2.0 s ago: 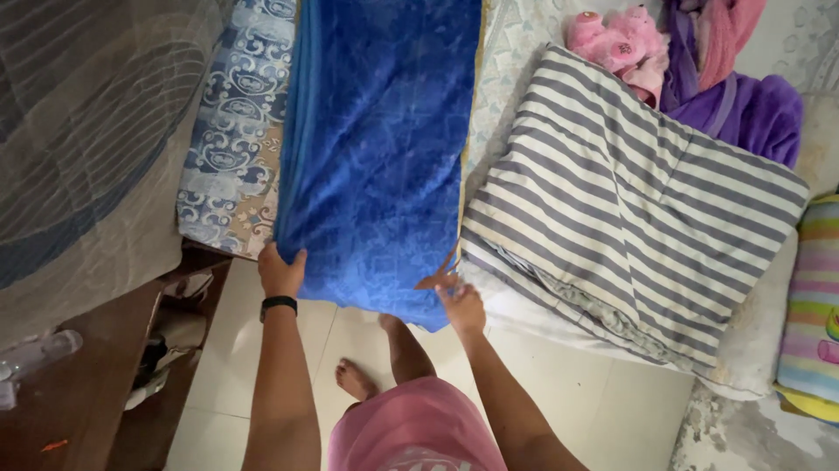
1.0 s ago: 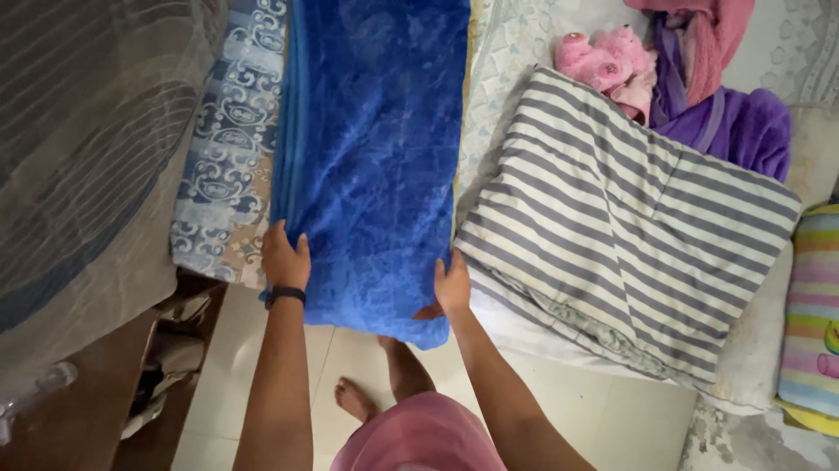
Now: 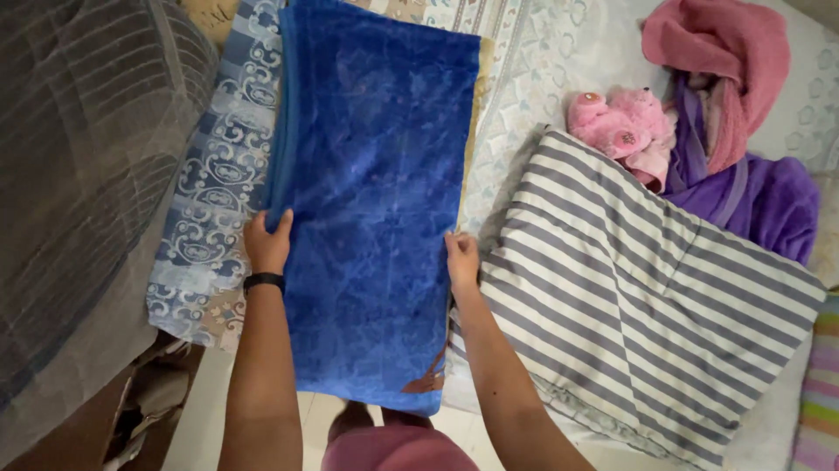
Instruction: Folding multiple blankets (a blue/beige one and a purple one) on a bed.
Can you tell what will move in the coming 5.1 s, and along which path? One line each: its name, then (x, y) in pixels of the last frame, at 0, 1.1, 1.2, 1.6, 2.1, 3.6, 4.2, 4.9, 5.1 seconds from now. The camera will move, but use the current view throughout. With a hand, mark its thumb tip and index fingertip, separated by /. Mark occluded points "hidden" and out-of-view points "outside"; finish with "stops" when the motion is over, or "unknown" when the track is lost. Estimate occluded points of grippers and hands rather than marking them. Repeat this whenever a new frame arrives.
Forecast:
blue and beige blanket: (374, 203) (375, 247) (375, 250) (361, 243) (362, 234) (388, 409) (505, 51) (380, 242) (373, 249)
left hand: (290, 213)/(269, 211) (289, 153)/(283, 156) (296, 128)/(285, 149) (264, 87)/(253, 99) (296, 272)/(273, 263) (120, 329)/(156, 293) (106, 49)/(124, 8) (284, 314)/(265, 316) (255, 323)/(245, 321)
right hand: (450, 233)/(452, 243) (467, 203)/(472, 219) (461, 202)/(468, 214) (454, 205)/(465, 208) (466, 210)/(461, 214) (657, 342)/(624, 330) (794, 192)/(754, 144) (439, 344)/(444, 349) (443, 357)/(437, 358)

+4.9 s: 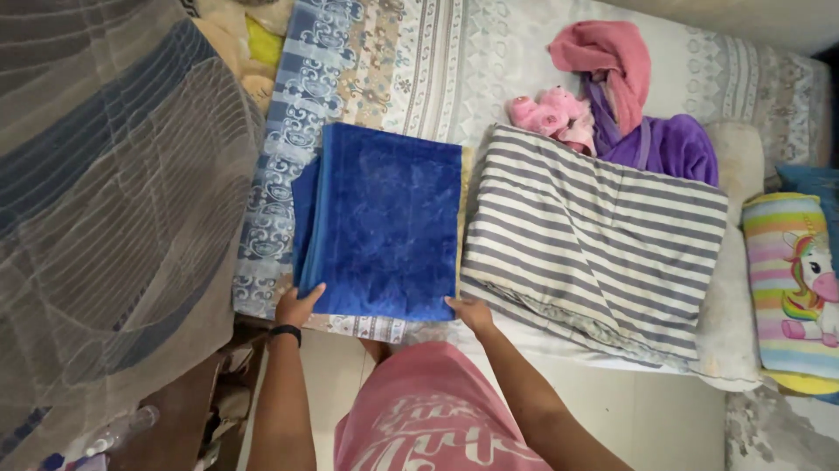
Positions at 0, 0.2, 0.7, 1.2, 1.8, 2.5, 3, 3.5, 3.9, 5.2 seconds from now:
blue and beige blanket: (388, 225) (383, 230) (375, 249) (365, 242) (366, 239) (350, 244) (407, 246) (568, 241) (692, 224) (598, 205)
left hand: (323, 287)/(308, 296) (303, 292)/(294, 297) (299, 318)/(282, 314) (298, 294)/(279, 301) (326, 332)/(340, 336) (358, 298)/(349, 280) (352, 300)/(352, 278) (509, 229)/(515, 209) (644, 177)/(650, 155) (493, 226)/(485, 240)
right hand: (446, 298)/(452, 307) (450, 307)/(447, 314) (444, 331)/(445, 328) (428, 286)/(438, 282) (419, 284)/(413, 289) (435, 262)/(392, 264) (464, 252)/(430, 242) (581, 282)/(551, 264) (663, 272)/(637, 258) (655, 290)/(666, 301)

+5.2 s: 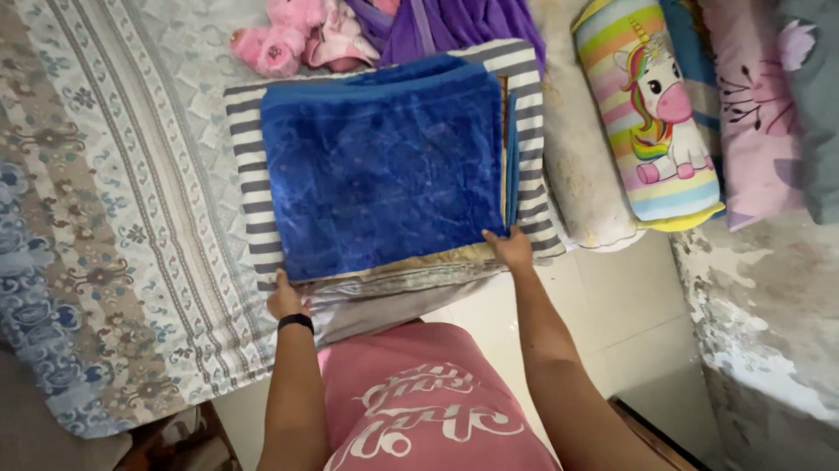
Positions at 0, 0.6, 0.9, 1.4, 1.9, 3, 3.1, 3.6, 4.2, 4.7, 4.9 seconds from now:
blue and beige blanket: (388, 173) (382, 176) (383, 191) (389, 193) (394, 188) (347, 212) (313, 223) (228, 243) (222, 226) stops
grey and white striped blanket: (254, 183) (254, 183) (247, 196) (253, 197) (258, 185) (186, 195) (140, 211) (74, 271) (84, 285) stops
left hand: (285, 263)/(294, 274) (273, 278)/(282, 288) (257, 300)/(260, 313) (274, 279)/(251, 290) (273, 236)/(258, 237) (217, 262)/(207, 261) (178, 272)/(164, 269) (80, 304)/(34, 316) (254, 302)/(207, 288) (280, 297)/(235, 284) (320, 291)/(286, 269)
right hand: (484, 234)/(507, 231) (484, 233)/(504, 235) (492, 255)/(503, 257) (507, 247)/(550, 237) (523, 212)/(548, 206) (488, 206)/(488, 197) (465, 210)/(463, 202) (389, 226)/(413, 199) (348, 269)/(356, 235) (346, 267)/(355, 234) (359, 262)/(363, 234)

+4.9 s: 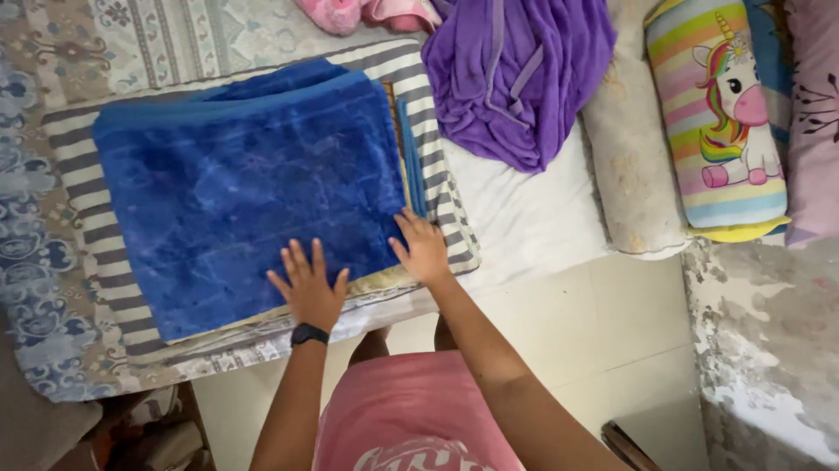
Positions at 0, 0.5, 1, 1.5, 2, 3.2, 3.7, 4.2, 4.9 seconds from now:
purple blanket: (516, 76) (516, 76) (519, 53) (534, 63) (558, 116) (695, 350) (816, 395) outside outside
left hand: (345, 270)/(313, 241) (440, 256)/(420, 226) (429, 246)/(410, 218) (434, 249)/(412, 221) (465, 272)/(453, 269) outside outside outside outside
right hand: (391, 244)/(398, 214) (479, 176)/(494, 146) (485, 156)/(500, 131) (488, 225)/(492, 227) (472, 338)/(469, 334) (556, 316)/(537, 289) (610, 338)/(593, 294) (605, 324)/(591, 300) outside/(526, 462)

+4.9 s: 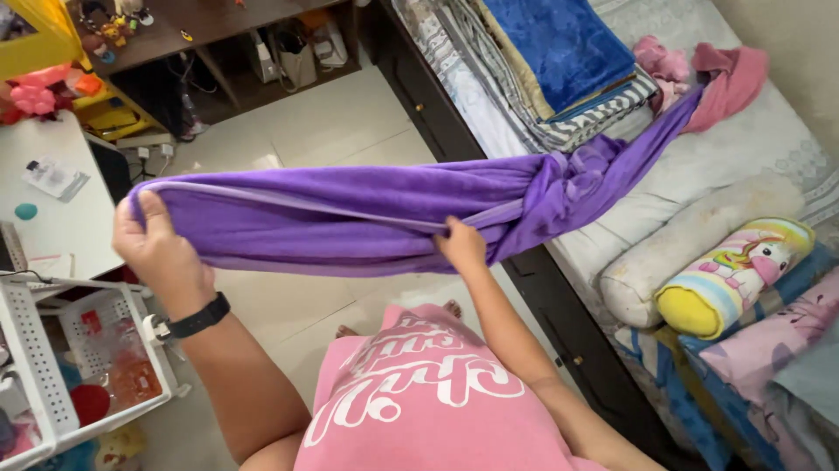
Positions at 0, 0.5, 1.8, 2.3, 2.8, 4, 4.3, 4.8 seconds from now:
purple blanket: (439, 213) (521, 195) (501, 189) (491, 205) (511, 209) (527, 187) (532, 182) (516, 184)
left hand: (145, 190)/(159, 190) (404, 235)/(395, 189) (405, 224)/(417, 214) (379, 224)/(400, 226) (416, 246)/(425, 203) (503, 210)/(503, 207) (526, 194)/(527, 191) (524, 186)/(524, 184)
right hand: (435, 236)/(446, 225) (442, 216)/(446, 208) (429, 247)/(433, 234) (469, 225)/(471, 215) (415, 227)/(411, 233) (531, 209)/(529, 212) (539, 199)/(538, 199) (519, 199)/(521, 202)

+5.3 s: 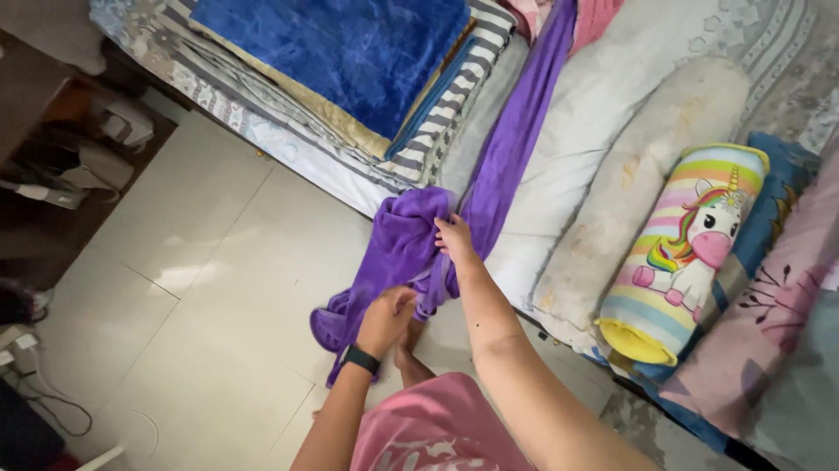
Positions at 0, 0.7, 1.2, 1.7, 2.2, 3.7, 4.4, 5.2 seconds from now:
purple blanket: (419, 242) (431, 248) (439, 328) outside outside outside outside outside
left hand: (413, 303)/(413, 294) (387, 292)/(382, 284) (374, 378)/(363, 369) outside outside outside outside outside
right hand: (434, 218)/(449, 212) (385, 263)/(386, 269) (345, 442)/(346, 430) outside/(342, 454) (350, 450)/(358, 433) outside outside outside

